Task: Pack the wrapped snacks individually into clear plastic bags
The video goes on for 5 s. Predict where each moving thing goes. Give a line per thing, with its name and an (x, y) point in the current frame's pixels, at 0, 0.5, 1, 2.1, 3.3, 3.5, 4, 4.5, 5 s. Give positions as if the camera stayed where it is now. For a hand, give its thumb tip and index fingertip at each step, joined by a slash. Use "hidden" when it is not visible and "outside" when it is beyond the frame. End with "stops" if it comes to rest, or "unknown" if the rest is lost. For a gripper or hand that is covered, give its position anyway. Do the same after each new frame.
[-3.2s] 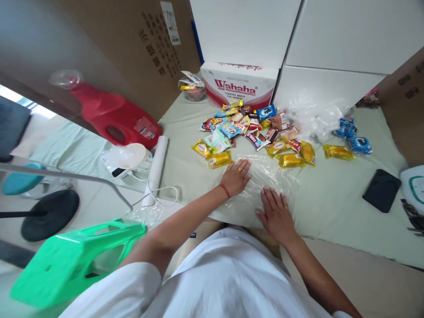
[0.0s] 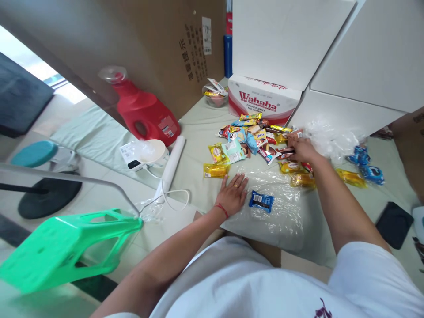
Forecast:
clear plastic bag: (275, 208) (265, 193) (265, 192) (263, 200) (272, 194) (267, 193) (272, 196) (256, 198) (258, 198)
blue snack packet: (262, 201) (262, 201) (262, 201) (262, 201) (266, 207) (263, 206) (264, 206) (253, 202) (250, 200)
left hand: (246, 191)/(249, 179) (246, 191)/(249, 179) (246, 191)/(249, 179) (227, 212)/(245, 192) (252, 211)/(263, 206) (254, 203)/(265, 197) (253, 202)/(264, 196) (241, 198)/(250, 194) (260, 181)/(243, 166)

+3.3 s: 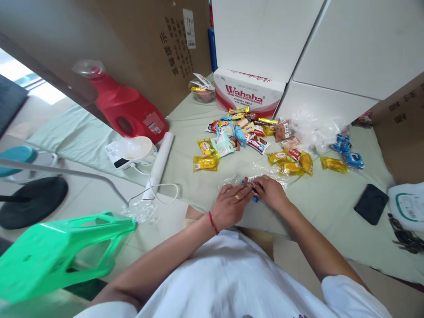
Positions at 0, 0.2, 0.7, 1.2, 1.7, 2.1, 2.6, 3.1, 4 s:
clear plastic bag: (260, 184) (256, 183) (260, 186) (246, 189) (247, 189) (242, 187) (256, 188) (248, 181) (262, 188)
blue snack packet: (254, 196) (252, 196) (253, 196) (243, 193) (240, 191) (241, 190) (250, 191) (243, 180) (258, 182)
left hand: (240, 201)/(252, 196) (243, 194)/(254, 187) (243, 193)/(253, 187) (231, 190)/(240, 186) (248, 173)/(233, 160) (227, 182)/(224, 184) (247, 193)/(255, 190) (249, 202)/(254, 203) (258, 189)/(256, 183)
right hand: (255, 185)/(252, 185) (258, 177)/(256, 177) (259, 169)/(257, 170) (253, 197)/(240, 186) (251, 198)/(239, 190) (249, 202)/(239, 189) (247, 222)/(240, 203) (261, 191)/(252, 184) (271, 192)/(267, 192)

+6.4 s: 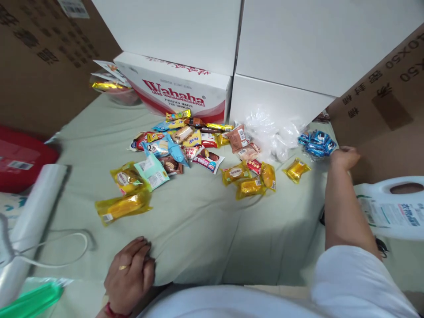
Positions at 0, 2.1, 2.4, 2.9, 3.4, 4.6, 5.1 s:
bunch of blue snack packets: (318, 144) (319, 123) (322, 126) stops
clear plastic bag: hidden hidden hidden (264, 148) (181, 254) (155, 257) (175, 247)
left hand: (150, 253)/(153, 248) (149, 265)/(151, 238) (149, 257)/(154, 247) (149, 256)/(154, 247) (176, 262)/(180, 251) (145, 271)/(149, 258) (141, 286)/(140, 277)
right hand: (330, 142)/(334, 137) (304, 128)/(320, 119) (337, 130)/(338, 121) (265, 149)/(267, 149) (193, 255)/(201, 245) (260, 176)/(270, 168) (196, 241)/(208, 229)

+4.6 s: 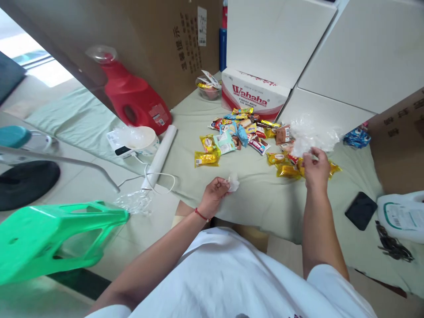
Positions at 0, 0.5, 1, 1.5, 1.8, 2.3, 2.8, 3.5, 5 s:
clear plastic bag: (233, 184) (244, 182) (245, 205) (246, 202) (249, 199) (253, 199) (250, 200) (255, 198) (239, 202)
left hand: (231, 186)/(225, 186) (229, 192)/(222, 192) (246, 199)/(240, 203) (247, 199)/(238, 200) (234, 189)/(226, 193) (239, 202)/(233, 207) (220, 187)/(214, 189) (226, 188)/(220, 189) (227, 184)/(225, 190)
right hand: (305, 154)/(311, 152) (259, 181)/(260, 181) (260, 194)/(259, 191) (257, 195)/(258, 199) (272, 198)/(274, 201) (272, 198)/(275, 204) (287, 200)/(288, 204) (293, 202)/(293, 205) (237, 189)/(234, 190)

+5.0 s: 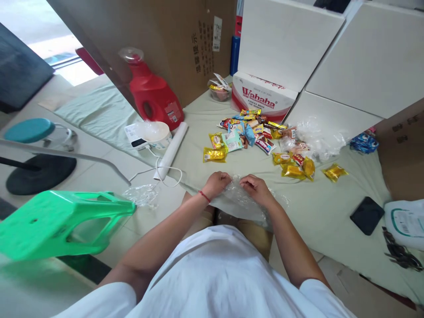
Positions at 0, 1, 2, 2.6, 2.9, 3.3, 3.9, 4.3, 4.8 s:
clear plastic bag: (244, 196) (247, 182) (256, 198) (259, 192) (257, 177) (260, 179) (252, 174) (253, 183) (257, 187)
left hand: (234, 178)/(231, 183) (227, 167)/(224, 173) (251, 168)/(244, 175) (253, 173)/(246, 179) (240, 166)/(231, 171) (236, 169)/(231, 172) (236, 170)/(231, 172) (232, 165)/(228, 165) (248, 174)/(248, 175)
right hand: (243, 183)/(240, 184) (253, 195)/(245, 195) (260, 178)/(258, 180) (262, 177)/(262, 178) (278, 172)/(278, 176) (292, 165)/(290, 167) (261, 180)/(257, 181) (245, 210)/(237, 208) (225, 223)/(221, 218)

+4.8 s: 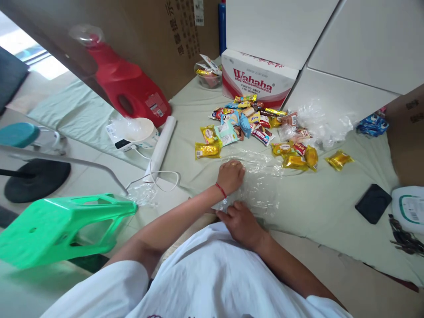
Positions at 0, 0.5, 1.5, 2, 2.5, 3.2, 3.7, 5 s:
clear plastic bag: (255, 183) (253, 182) (249, 184) (253, 191) (260, 193) (252, 180) (260, 180) (256, 188)
left hand: (245, 170)/(246, 170) (238, 177)/(243, 165) (218, 186)/(219, 191) (222, 178)/(225, 183) (241, 183)/(240, 176) (226, 160)/(228, 158) (248, 174)/(255, 176) (237, 182)/(239, 173)
right hand: (224, 223)/(218, 218) (270, 188)/(272, 175) (239, 201)/(227, 192) (236, 191)/(232, 176) unknown

